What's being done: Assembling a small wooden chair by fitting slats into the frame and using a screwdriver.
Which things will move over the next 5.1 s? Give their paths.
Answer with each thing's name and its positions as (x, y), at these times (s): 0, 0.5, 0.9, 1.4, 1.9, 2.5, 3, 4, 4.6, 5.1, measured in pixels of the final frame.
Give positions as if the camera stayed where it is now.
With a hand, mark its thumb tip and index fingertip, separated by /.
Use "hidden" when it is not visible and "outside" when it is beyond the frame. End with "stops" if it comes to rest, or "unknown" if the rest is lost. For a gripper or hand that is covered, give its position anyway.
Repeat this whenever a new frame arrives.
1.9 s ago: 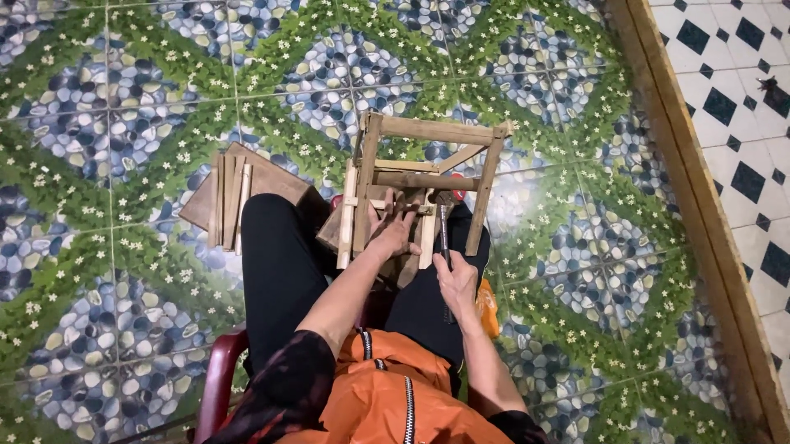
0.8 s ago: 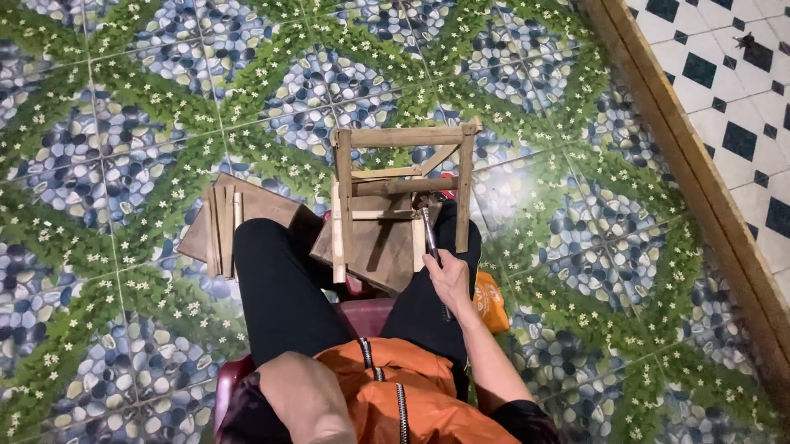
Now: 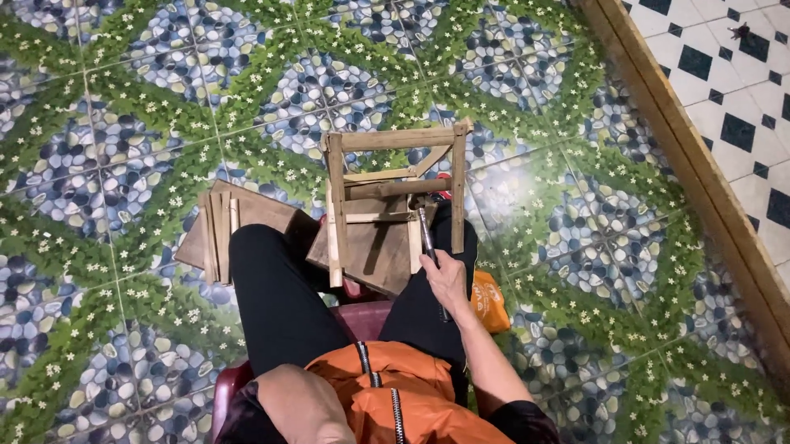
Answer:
left hand: (388, 358)/(464, 351) (413, 326)/(481, 320) (441, 311)/(495, 307) (440, 340)/(494, 335) (407, 377)/(452, 368) (405, 271)/(399, 231) (411, 269)/(397, 224) stops

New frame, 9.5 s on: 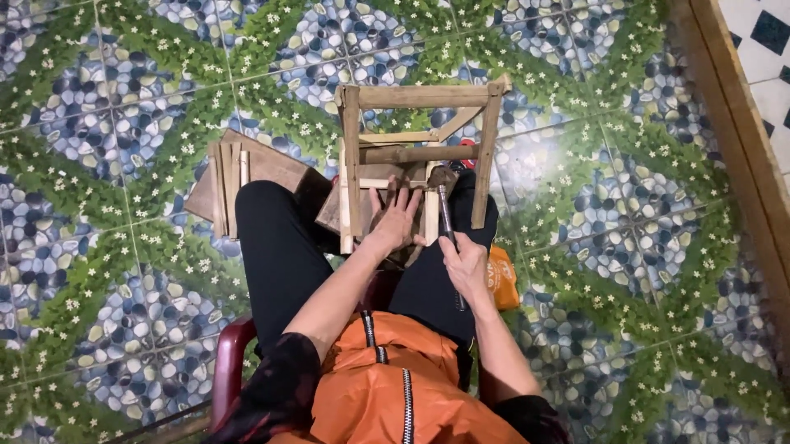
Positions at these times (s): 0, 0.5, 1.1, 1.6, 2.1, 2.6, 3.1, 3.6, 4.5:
left hand: (425, 242)/(418, 191) (425, 242)/(418, 190) (426, 242)/(418, 191) (426, 243)/(418, 191) (426, 243)/(418, 190) (426, 243)/(417, 191) (426, 241)/(418, 190) (411, 212)/(414, 178) (409, 188)/(414, 184)

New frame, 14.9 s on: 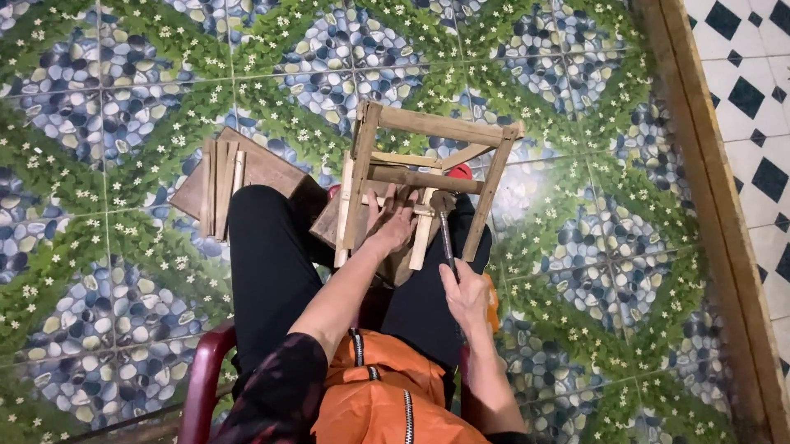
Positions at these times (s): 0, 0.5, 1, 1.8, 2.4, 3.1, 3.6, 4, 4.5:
metal hammer: (449, 257) (447, 258) (435, 259) stops
right hand: (444, 270)/(447, 270) (442, 267)/(444, 274) (423, 265)/(421, 273) stops

